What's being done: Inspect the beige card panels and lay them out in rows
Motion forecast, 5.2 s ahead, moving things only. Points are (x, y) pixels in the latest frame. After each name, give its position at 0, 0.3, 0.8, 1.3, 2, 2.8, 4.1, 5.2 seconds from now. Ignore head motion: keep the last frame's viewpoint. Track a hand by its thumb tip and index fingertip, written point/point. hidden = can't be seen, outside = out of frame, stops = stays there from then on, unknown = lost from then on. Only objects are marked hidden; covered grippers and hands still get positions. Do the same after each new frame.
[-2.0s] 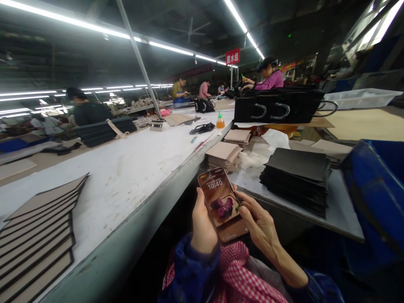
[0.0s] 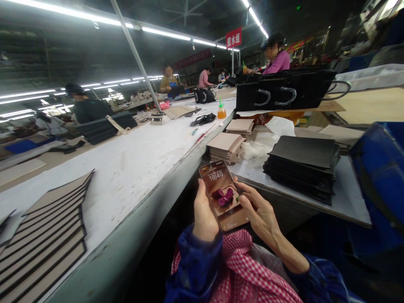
black smartphone: (224, 197) (224, 197) (224, 197) (225, 197) (225, 198) (225, 198) (227, 204) (231, 209)
left hand: (205, 176)/(227, 174) (205, 177)/(228, 174) (204, 177)/(228, 173) (203, 178)/(230, 174) (202, 179)/(232, 175) (203, 179)/(231, 174) (200, 183)/(232, 177) (201, 186)/(237, 182)
right hand: (240, 195)/(234, 184) (239, 195)/(234, 184) (241, 197)/(235, 184) (243, 197)/(236, 185) (243, 198)/(237, 185) (244, 198)/(236, 186) (248, 203)/(239, 188) (256, 212)/(248, 191)

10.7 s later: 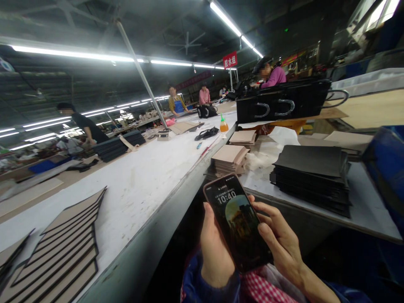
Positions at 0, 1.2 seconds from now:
black smartphone: (237, 222) (246, 214)
left hand: (210, 200)/(241, 195) (225, 191)/(237, 191)
right hand: (260, 223)/(251, 204) (255, 206)/(238, 213)

